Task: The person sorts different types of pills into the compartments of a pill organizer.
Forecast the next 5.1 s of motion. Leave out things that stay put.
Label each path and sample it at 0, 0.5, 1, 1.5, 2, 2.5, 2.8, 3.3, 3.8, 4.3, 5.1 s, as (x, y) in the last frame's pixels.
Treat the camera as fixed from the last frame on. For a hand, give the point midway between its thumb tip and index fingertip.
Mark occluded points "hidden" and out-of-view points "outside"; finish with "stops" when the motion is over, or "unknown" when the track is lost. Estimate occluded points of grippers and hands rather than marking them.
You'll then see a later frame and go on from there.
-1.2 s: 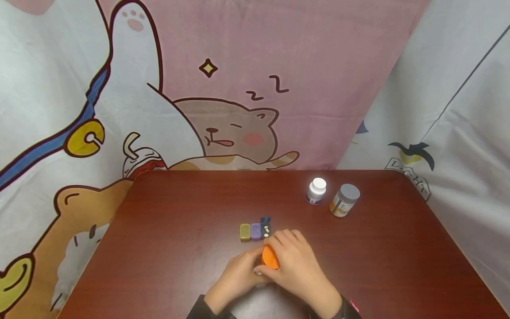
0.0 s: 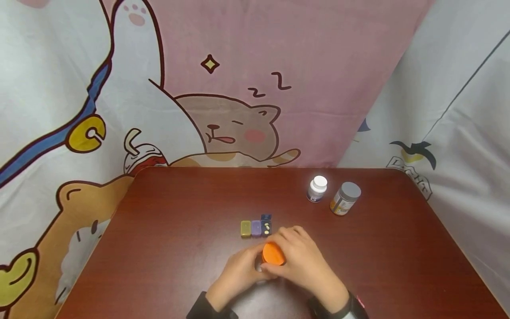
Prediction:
orange pill bottle: (273, 256) (275, 250) (344, 222) (368, 227) (369, 222) stops
left hand: (276, 265) (275, 260) (267, 252) (257, 243) (245, 231) (248, 233) stops
right hand: (264, 259) (270, 249) (346, 215) (369, 212) (304, 216) (264, 226) (265, 241) (265, 245) (255, 236) (257, 233) (259, 234)

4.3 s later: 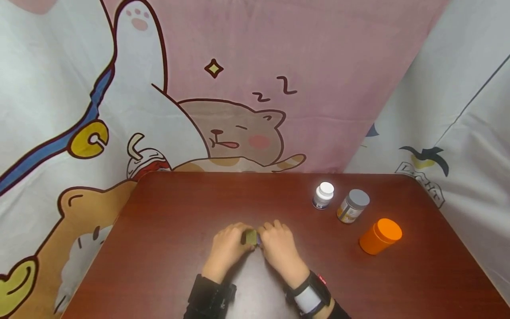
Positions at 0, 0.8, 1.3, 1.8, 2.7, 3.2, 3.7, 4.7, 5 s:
three-colour pill organizer: (260, 237) (261, 237) (261, 239) (270, 242) stops
grey pill bottle with label: (351, 209) (351, 209) (351, 209) (351, 209) (345, 208) (339, 217) (298, 249) (276, 274) (277, 273)
grey bottle cap with orange inside: (359, 198) (359, 198) (359, 198) (359, 198) (352, 197) (346, 205) (301, 240) (279, 264) (280, 263)
left hand: (252, 242) (253, 242) (253, 242) (258, 247) (257, 239) (257, 239) (280, 256) (281, 273) (283, 273)
right hand: (261, 241) (263, 242) (260, 241) (269, 223) (352, 197) (344, 204) (296, 241) (274, 271) (275, 270)

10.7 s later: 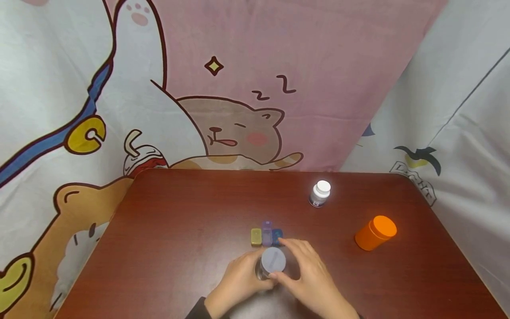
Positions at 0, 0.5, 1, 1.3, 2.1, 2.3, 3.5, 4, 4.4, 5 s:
grey bottle cap with orange inside: (274, 260) (275, 260) (275, 260) (276, 260) (275, 259) (276, 258) (287, 253) (315, 254) (326, 254) (331, 255)
right hand: (273, 261) (277, 268) (269, 264) (262, 264) (278, 264) (280, 268) (281, 254) (313, 259) (326, 265) (314, 255)

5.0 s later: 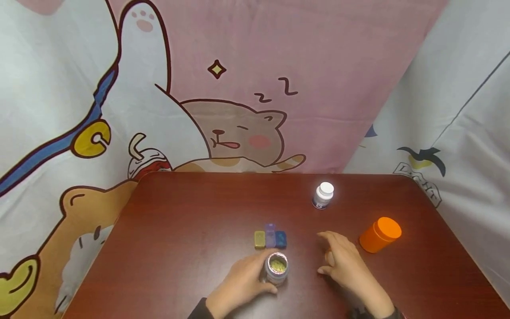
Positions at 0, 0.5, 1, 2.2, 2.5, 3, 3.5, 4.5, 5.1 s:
grey pill bottle with label: (276, 269) (276, 270) (282, 250) (289, 232) (285, 234) (284, 233) (283, 232) (292, 242) (283, 265)
left hand: (276, 274) (256, 239) (260, 244) stops
right hand: (318, 257) (271, 274) (280, 255) (293, 234) (290, 235) (289, 232) (289, 231) (295, 246) (283, 269)

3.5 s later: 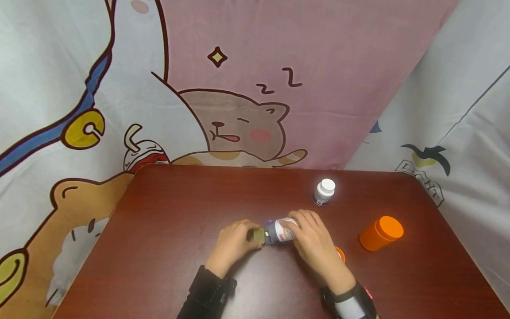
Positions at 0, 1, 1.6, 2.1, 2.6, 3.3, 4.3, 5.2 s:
grey pill bottle with label: (283, 230) (292, 240) (283, 263) (279, 268) stops
grey bottle cap with orange inside: (339, 255) (339, 255) (339, 255) (339, 255) (339, 255) (336, 256) (314, 245) (283, 260)
left hand: (259, 240) (259, 241) (260, 240) (257, 240) (257, 260) (282, 274) stops
right hand: (290, 229) (295, 244) (282, 267) (279, 273) (295, 267) (335, 261) (310, 245) (275, 266)

